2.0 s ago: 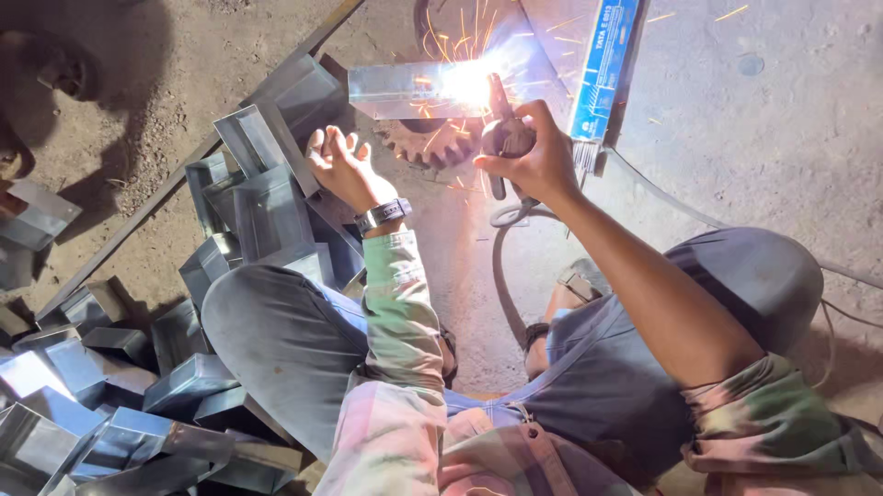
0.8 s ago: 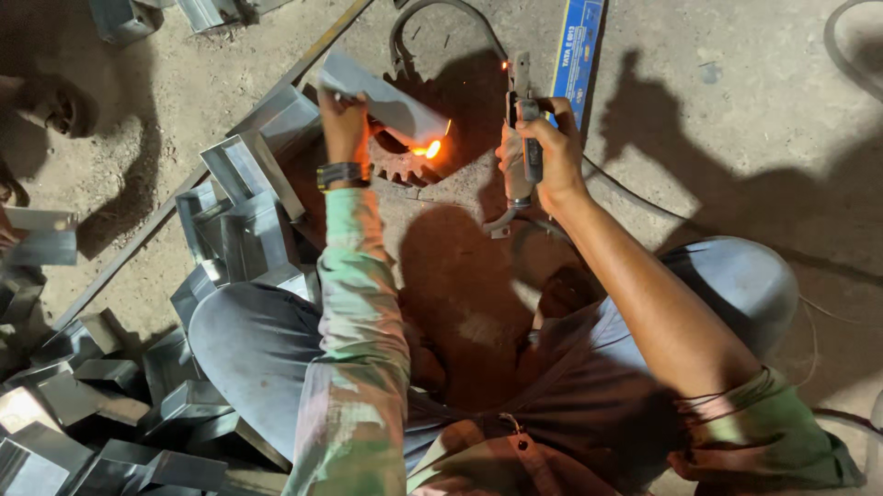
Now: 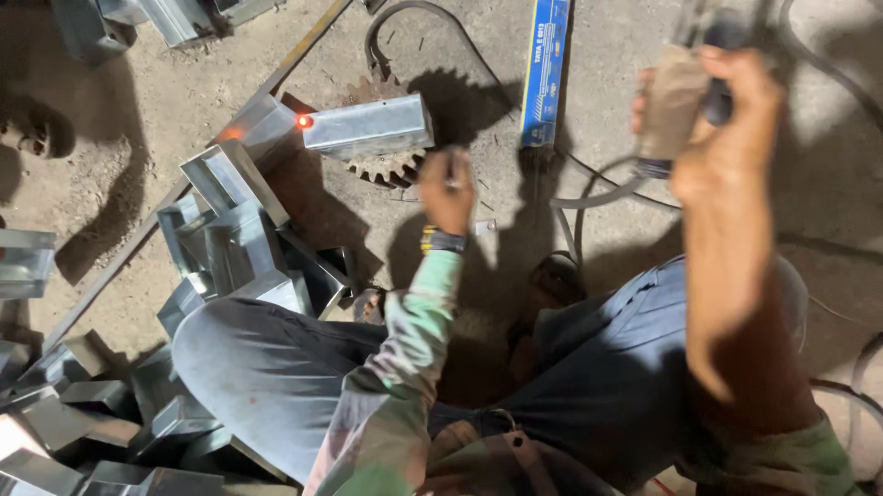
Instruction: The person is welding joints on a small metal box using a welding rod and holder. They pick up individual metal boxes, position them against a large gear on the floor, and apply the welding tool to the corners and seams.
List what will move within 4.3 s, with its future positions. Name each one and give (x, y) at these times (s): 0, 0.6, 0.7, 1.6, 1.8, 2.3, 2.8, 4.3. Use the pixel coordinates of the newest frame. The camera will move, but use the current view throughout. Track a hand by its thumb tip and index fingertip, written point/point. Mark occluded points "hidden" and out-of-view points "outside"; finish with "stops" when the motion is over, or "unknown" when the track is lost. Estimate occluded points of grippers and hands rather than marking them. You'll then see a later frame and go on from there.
welding electrode holder: (686, 90) (817, 82) (813, 80) (582, 136) (581, 129) (604, 136) (567, 156) (588, 125)
welding rod: hidden (536, 204) (536, 229) (502, 250) (418, 178) (390, 196) (402, 206) (432, 148)
left hand: (461, 156)/(457, 154) (530, 248)/(523, 239) (525, 254)/(524, 246) (496, 198)/(513, 205) (406, 174)/(430, 204) (382, 206)/(378, 193) (403, 216)/(398, 197) (332, 198)/(320, 190)
right hand: (716, 57)/(682, 47) outside/(834, 34) outside/(817, 35) (576, 171)/(608, 107) (575, 149)/(602, 113) (659, 126)/(601, 95) (540, 183)/(574, 152) (562, 183)/(577, 134)

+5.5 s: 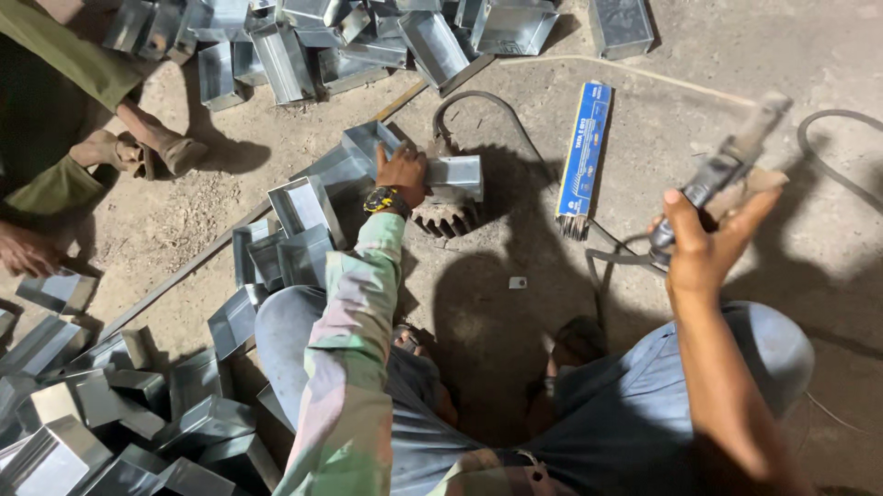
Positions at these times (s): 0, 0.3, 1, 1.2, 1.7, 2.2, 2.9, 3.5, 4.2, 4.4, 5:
welding electrode holder: (717, 176) (718, 172) (672, 150) (671, 147) (667, 150) (679, 160) (678, 157) (677, 163) (692, 164) (684, 168) (677, 157)
welding rod: (621, 66) (612, 92) (564, 100) (566, 98) (567, 100) (572, 102) (573, 101) (575, 107) (592, 99) (581, 105) (582, 104)
small galvanized metal box: (439, 176) (420, 168) (411, 163) (416, 162) (413, 160) stops
left hand: (428, 186)/(421, 151) (409, 182)/(398, 147) (379, 199)/(371, 197) (376, 193)/(367, 191) (372, 186)/(365, 181) stops
right hand: (674, 196)/(740, 174) (691, 186)/(737, 147) (654, 168)/(680, 117) (649, 164)/(679, 113) (643, 170)/(676, 120) (663, 167)/(681, 131) (656, 173)/(684, 128) (662, 173)/(681, 140) (669, 176)/(689, 158) (662, 180)/(689, 140) (657, 175)/(680, 138)

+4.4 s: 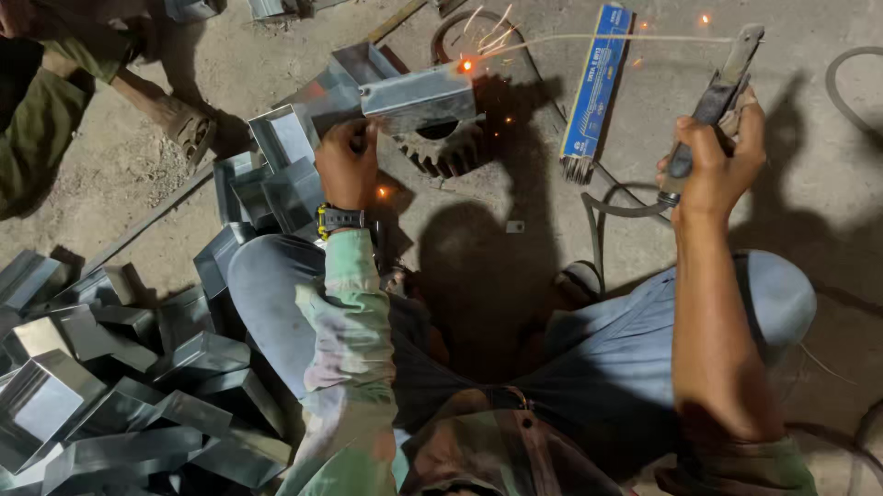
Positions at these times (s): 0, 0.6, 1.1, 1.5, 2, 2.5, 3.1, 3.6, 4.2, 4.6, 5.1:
welding electrode holder: (713, 110) (707, 98) (719, 93) (737, 94) (761, 119) (763, 129) (693, 177) (697, 184) (713, 171) (710, 148) (703, 136)
welding rod: (602, 36) (603, 34) (618, 29) outside outside outside (594, 29) (595, 49) (597, 81) (600, 72) (594, 67)
small galvanized metal box: (418, 99) (411, 98) (417, 91) (413, 96) (424, 137) hidden hidden hidden hidden hidden hidden
small galvanized metal box: (292, 194) (292, 194) (292, 194) (292, 194) (292, 194) (281, 202) (274, 207) (286, 188) (406, 107) (420, 90) (420, 90)
left hand: (373, 126)/(365, 123) (371, 126)/(364, 123) (378, 125)/(371, 123) (395, 126)/(384, 118) (404, 145)/(413, 138) unknown
right hand: (687, 124)/(722, 78) (682, 118)/(713, 76) (696, 118)/(726, 78) (708, 111)/(750, 61) (737, 128)/(771, 109) (747, 125)/(790, 110) (696, 165)/(697, 158) (695, 175)/(695, 169) (691, 186)/(740, 147) (683, 169)/(736, 126) (675, 157)/(722, 119)

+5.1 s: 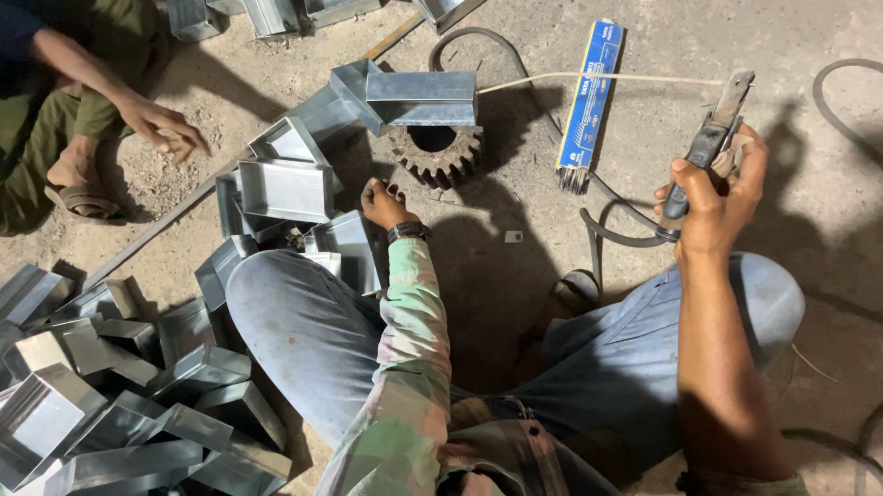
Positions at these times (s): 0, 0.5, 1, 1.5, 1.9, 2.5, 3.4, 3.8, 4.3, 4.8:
welding electrode holder: (708, 145) (706, 145) (709, 140) (730, 148) (716, 156) (707, 153) (752, 105) (745, 100) (709, 101) (694, 111)
welding rod: (600, 76) (601, 73) (615, 71) (642, 54) (613, 73) (607, 75) (618, 37) (623, 19) (593, 34) (580, 50)
small galvanized metal box: (421, 99) (421, 99) (421, 99) (421, 99) (421, 99) (421, 99) (421, 98) (413, 107) (394, 98) (398, 96)
left hand: (373, 180)/(373, 180) (373, 178)/(373, 178) (375, 175)/(375, 176) (372, 177)/(374, 180) (373, 176)/(374, 178) (372, 176)/(372, 178) (388, 118)/(392, 117) (405, 96)/(405, 97) (390, 90)/(390, 91) (379, 88)/(382, 99)
right hand: (680, 166)/(726, 128) (676, 164)/(727, 122) (677, 166)/(723, 127) (696, 174)/(752, 128) (685, 173)/(734, 134) (678, 169)/(728, 129) (736, 118)/(806, 66) (724, 126)/(775, 79) (685, 126)/(734, 73) (671, 137)/(720, 82)

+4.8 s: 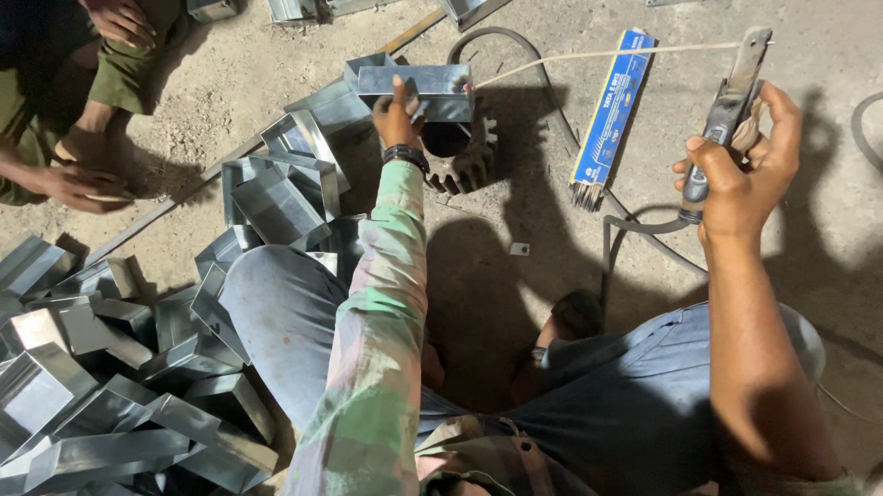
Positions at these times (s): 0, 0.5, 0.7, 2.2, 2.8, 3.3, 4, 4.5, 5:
welding electrode holder: (726, 121) (733, 105) (730, 104) (738, 103) (727, 104) (733, 108) (743, 107) (730, 107) (746, 108)
welding rod: (607, 52) (612, 37) (620, 34) (626, 28) (617, 30) (628, 30) (626, 27) (625, 36) (637, 28)
left hand: (396, 83)/(398, 95) (349, 156)/(335, 153) (354, 157)/(343, 156) (356, 158)/(346, 156) (358, 158)/(349, 158) (360, 157)/(351, 155) stops
right hand: (699, 148)/(756, 92) (706, 132)/(760, 77) (701, 134)/(755, 79) (708, 131)/(766, 76) (700, 132)/(760, 75) (705, 134)/(763, 79) (714, 132)/(775, 79) (702, 140)/(757, 85) (713, 134)/(775, 82)

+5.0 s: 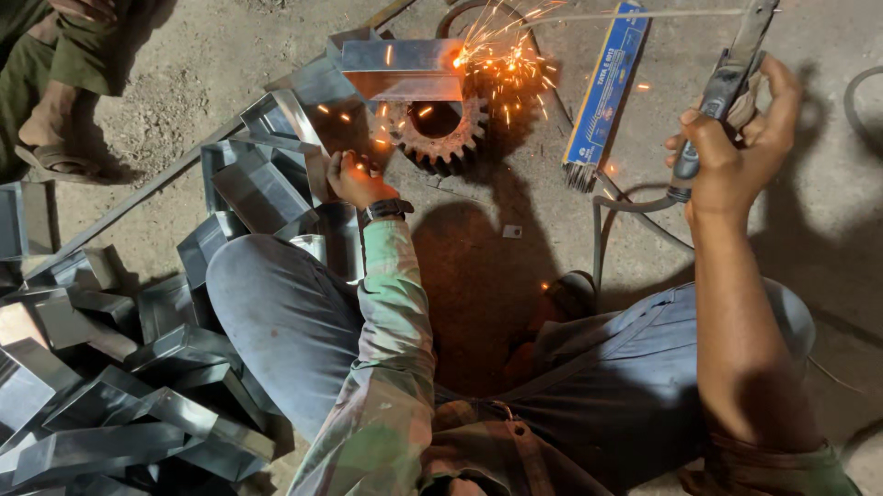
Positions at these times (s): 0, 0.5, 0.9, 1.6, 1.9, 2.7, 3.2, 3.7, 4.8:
welding electrode holder: (723, 94) (704, 95) (710, 95) (715, 99) (708, 100) (705, 96) (705, 89) (707, 81) (711, 79)
welding rod: (614, 15) (595, 24) (605, 21) (599, 24) (594, 27) (591, 25) (588, 20) (602, 15) (624, 10)
right hand: (692, 121)/(751, 67) (680, 121)/(735, 63) (684, 122)/(740, 65) (691, 123)/(747, 70) (683, 127)/(736, 71) (682, 124)/(734, 67) (682, 120)/(733, 63) (682, 116)/(738, 57) (684, 114)/(741, 56)

